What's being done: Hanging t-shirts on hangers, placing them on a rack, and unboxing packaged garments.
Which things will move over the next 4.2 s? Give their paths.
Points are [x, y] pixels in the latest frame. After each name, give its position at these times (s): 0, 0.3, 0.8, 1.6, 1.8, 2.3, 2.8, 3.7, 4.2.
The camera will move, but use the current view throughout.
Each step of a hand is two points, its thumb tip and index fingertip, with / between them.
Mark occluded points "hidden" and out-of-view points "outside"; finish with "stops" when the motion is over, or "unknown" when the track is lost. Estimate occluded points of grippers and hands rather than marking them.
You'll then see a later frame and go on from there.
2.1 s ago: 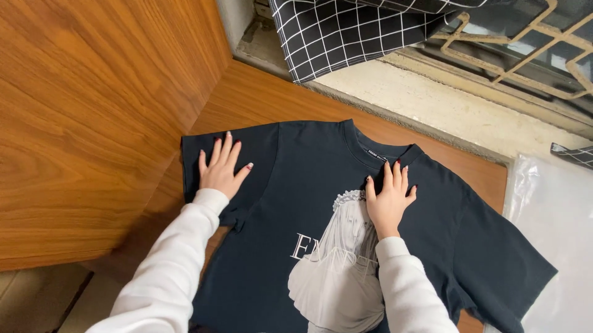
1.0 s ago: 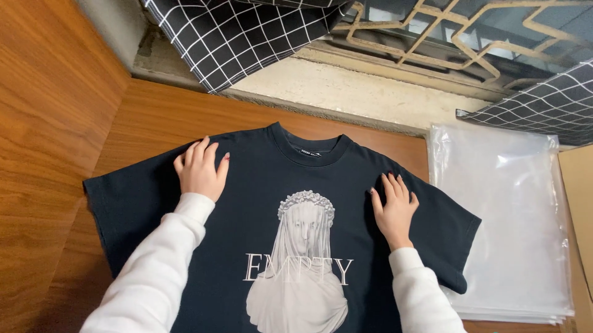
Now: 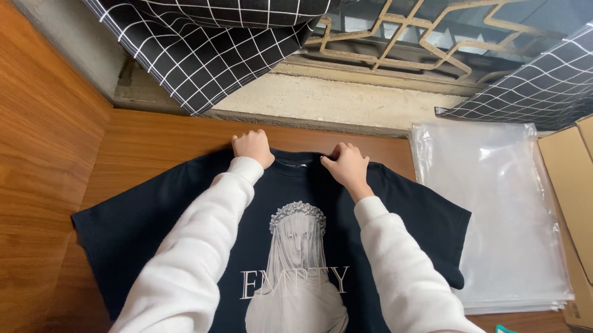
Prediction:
black t-shirt with veiled lady print: [295, 257] [295, 258] [293, 286] outside outside outside outside outside outside
left hand: [264, 150]/[261, 142] [262, 159]/[262, 156] [244, 195]/[249, 193] [261, 302]/[267, 296] [294, 306]/[299, 304] outside outside unknown
right hand: [323, 159]/[333, 159] [330, 165]/[335, 162] [348, 218]/[346, 210] outside outside outside unknown

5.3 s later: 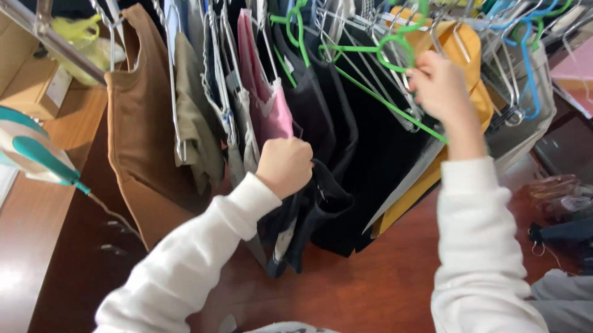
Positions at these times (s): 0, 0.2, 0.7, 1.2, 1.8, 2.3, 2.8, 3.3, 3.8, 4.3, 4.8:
black t-shirt with veiled lady print: [298, 213] [298, 214] [305, 216] [311, 221] [307, 227] [298, 244] [286, 254] [276, 267] [274, 252] [274, 247] [269, 237]
green plastic hanger: [394, 79] [432, 117] [516, 206] [471, 199] [466, 203] [391, 206] [347, 209] [343, 210] [308, 194] [310, 201] [250, 178]
left hand: [310, 162]/[297, 166] [306, 161]/[293, 166] [309, 163]/[292, 169] [313, 154]/[304, 161] [316, 164]/[318, 161] [335, 189]/[338, 194] [324, 188]/[320, 201] [332, 214]/[306, 209] [300, 198]/[263, 196] [304, 206]/[273, 205] [227, 187]/[220, 192]
right hand: [410, 71]/[408, 74] [451, 117]/[461, 132] [542, 196]/[531, 193] [496, 189]/[498, 200] [490, 201]/[487, 204] [406, 195]/[406, 206] [362, 203]/[359, 210] [356, 198]/[354, 206] [497, 171]/[468, 181] [318, 203]/[325, 209] [363, 187]/[370, 198]

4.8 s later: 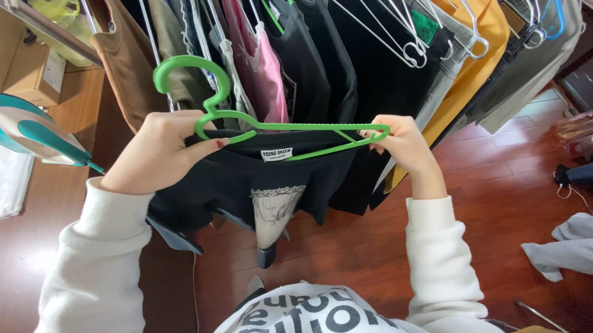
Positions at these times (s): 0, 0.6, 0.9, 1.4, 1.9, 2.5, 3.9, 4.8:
black t-shirt with veiled lady print: [264, 190] [278, 188] [280, 189] [283, 199] [284, 203] [287, 207] [294, 214] [340, 206]
green plastic hanger: [236, 131] [219, 144] [221, 148] [226, 170] [234, 174] [254, 179] [290, 171] [391, 160]
left hand: [213, 141]/[206, 147] [207, 155]/[208, 155] [211, 160]/[211, 159] [231, 171]/[236, 169] [224, 180]/[224, 181] [250, 183]/[238, 189] [285, 169]/[262, 181] [298, 165]/[281, 166]
right hand: [359, 132]/[368, 143] [365, 121]/[370, 131] [365, 117]/[369, 126] [363, 111]/[366, 124] [363, 117]/[366, 131] [350, 119]/[355, 134] [330, 175]/[337, 177] [435, 183]/[445, 188]

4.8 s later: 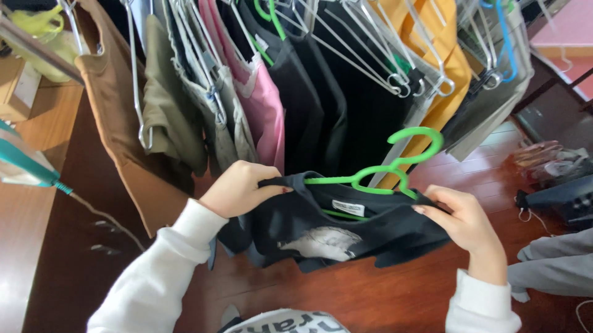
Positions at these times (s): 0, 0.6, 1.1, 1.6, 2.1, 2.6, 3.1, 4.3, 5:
black t-shirt with veiled lady print: [329, 231] [461, 258] [415, 173] [365, 110] [339, 113] [308, 102] [308, 102] hidden hidden
green plastic hanger: [378, 187] [508, 189] [416, 67] outside outside outside outside hidden hidden
left hand: [288, 190]/[271, 191] [322, 152]/[312, 152] [320, 148]/[310, 148] [301, 144]/[296, 141] [302, 147]/[298, 146] [252, 149]/[254, 150] [56, 185]/[71, 188] outside outside
right hand: [416, 208]/[426, 213] [559, 231]/[561, 241] [449, 97]/[464, 115] [366, 18]/[374, 23] [330, 35]/[338, 46] [329, 45]/[346, 29] [49, 177]/[45, 178] outside outside

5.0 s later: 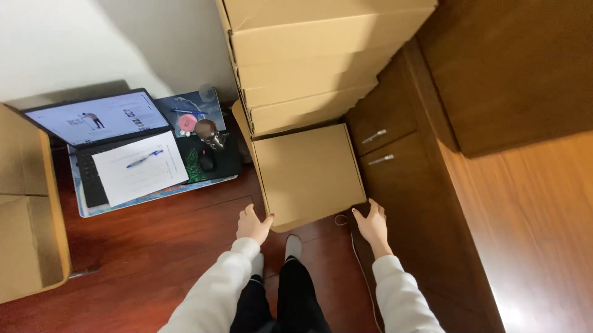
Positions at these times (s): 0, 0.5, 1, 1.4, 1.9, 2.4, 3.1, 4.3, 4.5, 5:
flat cardboard mailer box: [309, 176] [308, 169] [309, 169] [312, 200] [328, 307] outside outside outside outside outside
left hand: [272, 216]/[252, 208] [283, 197]/[257, 188] [280, 197]/[260, 181] [270, 214]/[260, 202] outside/[240, 274] outside/[489, 311] [562, 320]/outside outside outside/[591, 216] outside
right hand: [353, 211]/[370, 202] [346, 176]/[363, 171] [348, 174]/[362, 170] [356, 208]/[369, 198] outside outside outside outside outside outside

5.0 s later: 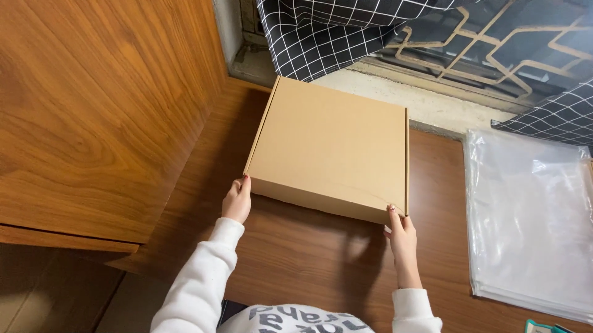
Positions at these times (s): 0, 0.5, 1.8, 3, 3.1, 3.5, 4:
flat cardboard mailer box: [331, 150] [325, 157] [324, 132] [307, 153] stops
small clear plastic garment packet: hidden hidden [322, 138] [305, 153] stops
left hand: [250, 174]/[249, 183] [238, 174]/[235, 187] [286, 197]/[271, 198] [266, 158]/[252, 148] [267, 155]/[250, 144] [264, 147]/[248, 143] [266, 150]/[259, 146]
right hand: [388, 206]/[394, 206] [382, 208]/[416, 203] outside [345, 163]/[363, 146] [342, 170]/[367, 155] [349, 158]/[366, 157] [354, 157]/[359, 155]

